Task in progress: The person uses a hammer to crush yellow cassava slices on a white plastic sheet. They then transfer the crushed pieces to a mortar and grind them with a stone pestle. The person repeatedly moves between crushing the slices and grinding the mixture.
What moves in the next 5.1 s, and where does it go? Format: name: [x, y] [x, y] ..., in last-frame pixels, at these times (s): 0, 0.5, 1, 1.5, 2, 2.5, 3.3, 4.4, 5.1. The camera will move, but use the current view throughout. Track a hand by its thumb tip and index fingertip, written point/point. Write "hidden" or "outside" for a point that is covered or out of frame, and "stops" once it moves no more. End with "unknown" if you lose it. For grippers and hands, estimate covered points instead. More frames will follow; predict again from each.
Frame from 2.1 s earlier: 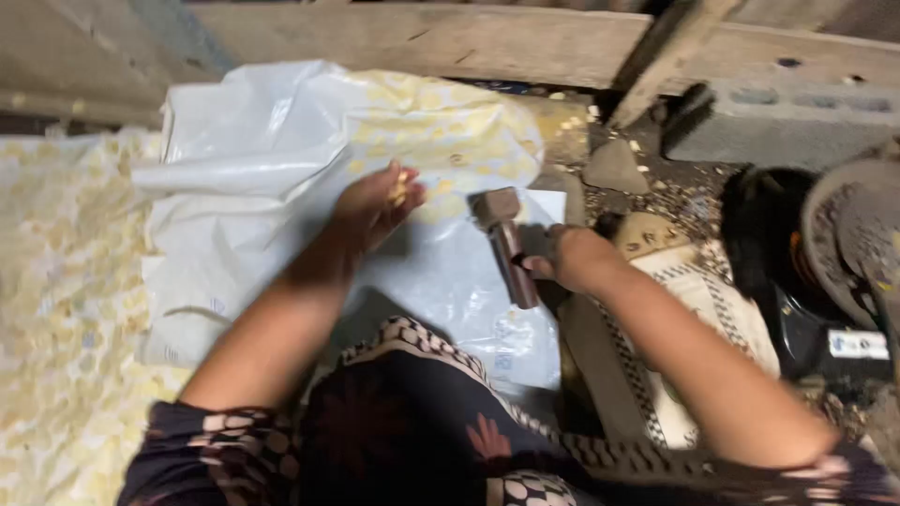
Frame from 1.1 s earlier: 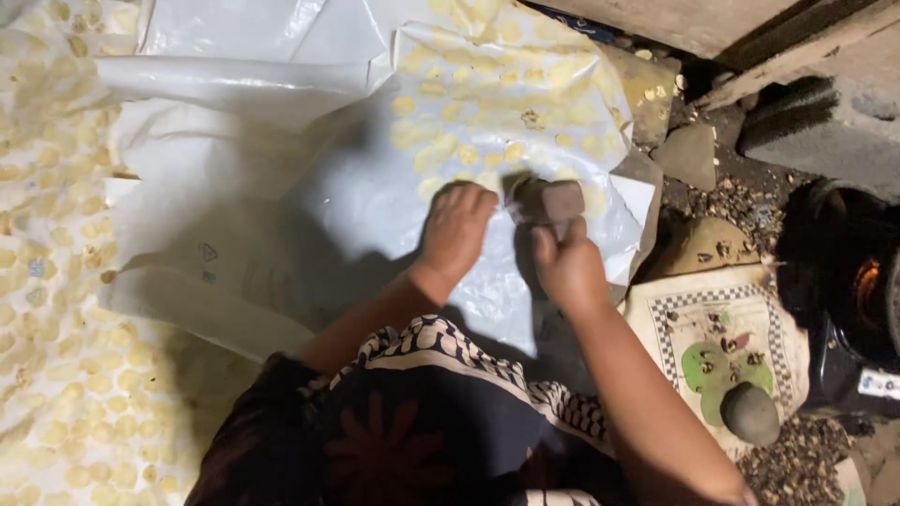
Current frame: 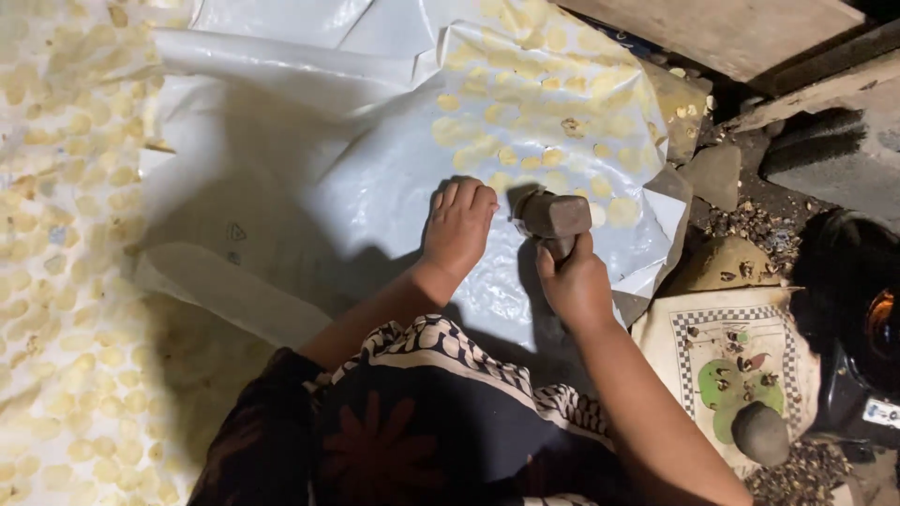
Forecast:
metal hammer with brown handle: [555, 221] [558, 234] [566, 215] [534, 217] [524, 217] [530, 216] [501, 216] [553, 307] [567, 257]
white plastic sheet: [387, 169] [387, 169] [387, 169] [387, 169] [387, 169] [387, 169] [387, 169] [390, 169] [407, 139]
left hand: [496, 207]/[487, 206] [474, 231]/[475, 218] [499, 227]/[493, 223] [463, 219]/[458, 207] [456, 217]/[454, 211] [463, 221]/[461, 219] [420, 206]/[428, 193] [409, 190]/[421, 181] [556, 147]/[556, 107]
right hand: [547, 251]/[575, 238] [539, 254]/[572, 259] [547, 244]/[576, 244] [523, 247]/[552, 239] [511, 243]/[541, 240] [510, 237]/[527, 236] [501, 247]/[529, 234] [542, 329]/[565, 330] [555, 290]/[569, 254]

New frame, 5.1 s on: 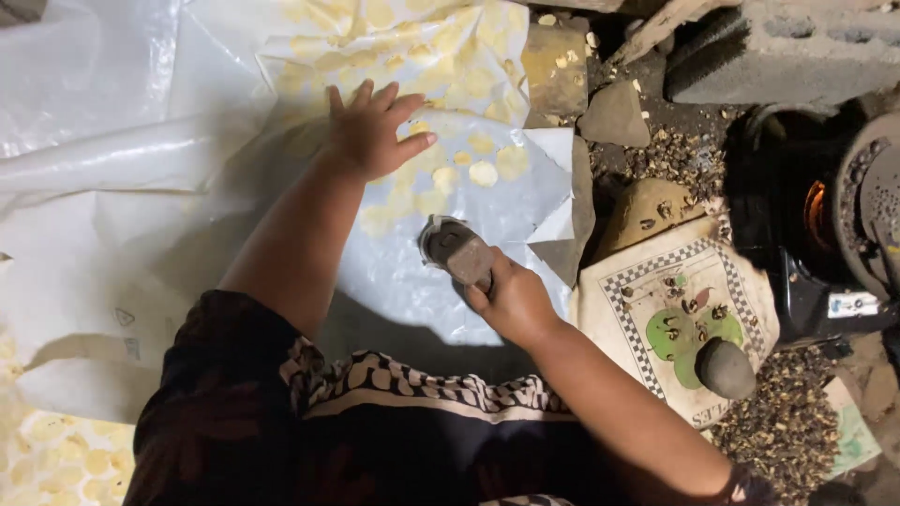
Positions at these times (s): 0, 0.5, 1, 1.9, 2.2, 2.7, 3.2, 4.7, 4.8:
perforated metal ladle: [890, 218] outside outside outside outside outside outside outside outside
white plastic sheet: [281, 176] [347, 176] stops
left hand: [431, 139]/[419, 96] [299, 274]/[266, 216] [619, 453]/[646, 366] [471, 416]/[489, 342] [468, 416]/[486, 344] [467, 416]/[483, 338] [470, 419]/[484, 342] [475, 428]/[493, 352] [478, 429]/[495, 353]
right hand: [469, 291]/[476, 248] [834, 293]/[841, 291] outside outside outside outside outside stops

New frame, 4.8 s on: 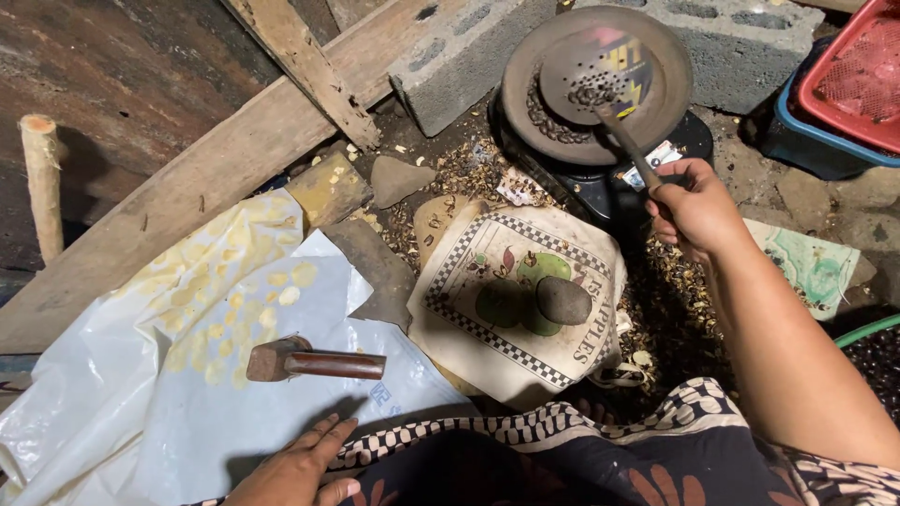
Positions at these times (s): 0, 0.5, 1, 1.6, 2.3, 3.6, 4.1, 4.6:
perforated metal ladle: [598, 90] [591, 93] [624, 92] [599, 88] [652, 61] [619, 111] stops
round gray stone pestle: [564, 299] [564, 299] [564, 299] [564, 299] [564, 299] [504, 300] [550, 287] [522, 287]
first handful of dark roasted seeds: [593, 94] [591, 93] [625, 92] [595, 86] [503, 256] [472, 273] [512, 295] [494, 294]
left hand: [354, 488]/[352, 418] outside/[372, 464] [390, 480]/[397, 419] [426, 356]/[441, 327] [503, 234]/[501, 254] [449, 288]/[446, 287] [511, 306]/[507, 291] [496, 299]/[491, 287]
right hand: [653, 190]/[661, 172] [659, 188]/[666, 172] [670, 186]/[682, 174] [664, 195]/[671, 179] [712, 177]/[723, 149] [510, 306]/[503, 298] [540, 313]/[542, 274] [511, 303]/[523, 277]

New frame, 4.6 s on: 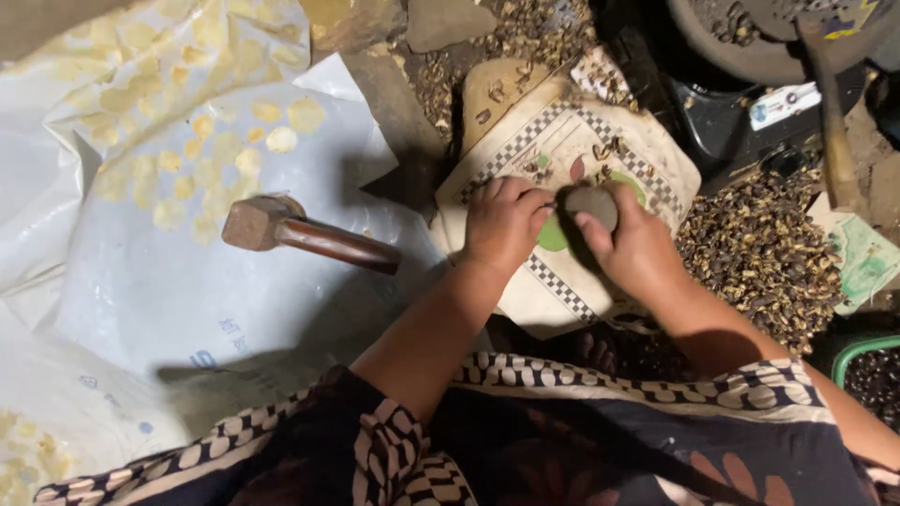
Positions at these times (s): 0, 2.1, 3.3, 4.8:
metal hammer with brown handle: [295, 233] [295, 233] [181, 237] [109, 215]
round gray stone pestle: [591, 208] hidden [607, 223] [607, 223]
white plastic sheet: [141, 239] [141, 239] [141, 239] [26, 368]
left hand: [547, 212]/[548, 196] [560, 179]/[564, 174] [171, 257]/[165, 255] [113, 298]/[77, 281]
right hand: [573, 224]/[594, 195] [555, 223]/[566, 192] [191, 270]/[226, 242] [132, 239]/[157, 208]

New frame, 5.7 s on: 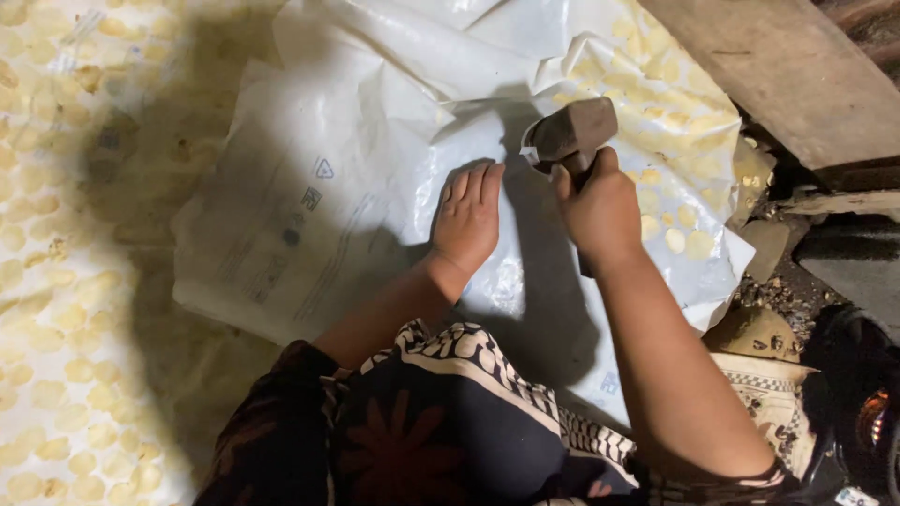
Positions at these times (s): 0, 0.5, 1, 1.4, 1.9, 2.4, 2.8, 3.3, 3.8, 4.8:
metal hammer with brown handle: [574, 143] [599, 316] [634, 302] [640, 314] stops
white plastic sheet: [443, 190] [467, 191] [510, 167] [574, 152] stops
left hand: [492, 183]/[503, 155] [528, 210]/[520, 162] [527, 190]/[513, 131] [520, 190]/[503, 132] [592, 236]/[634, 136] [606, 456]/[634, 387] [608, 449]/[655, 396] [610, 450]/[656, 394] [605, 449]/[647, 393] [604, 464]/[662, 415]
right hand: [559, 173]/[589, 168] [574, 327]/[594, 340] [633, 308]/[631, 316] [816, 416]/[806, 412] outside outside outside outside outside outside

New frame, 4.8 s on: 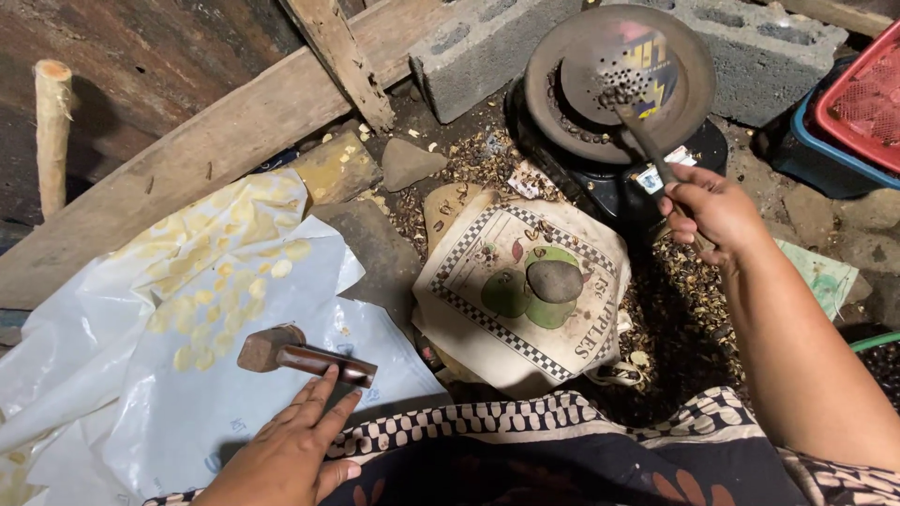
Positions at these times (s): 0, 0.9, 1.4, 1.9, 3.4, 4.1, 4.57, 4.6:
perforated metal ladle: [619, 82] [625, 104] [563, 112] [677, 68] [610, 131] stops
round gray stone pestle: [554, 280] [554, 280] [554, 280] [554, 280] [559, 272] [530, 261] stops
second handful of dark roasted seeds: [622, 89] [624, 110] [558, 119] [500, 258] [515, 280] [492, 274] stops
left hand: [356, 471]/[355, 392] [400, 446]/[415, 384] [464, 164]/[485, 168] [502, 232]/[505, 247] [513, 287]/[511, 280] [494, 281]/[492, 270] stops
right hand: [670, 188]/[663, 178] [669, 203]/[665, 196] [660, 228]/[641, 203] [715, 173]/[722, 141] [544, 297]/[551, 261] [515, 274]/[524, 252] stops

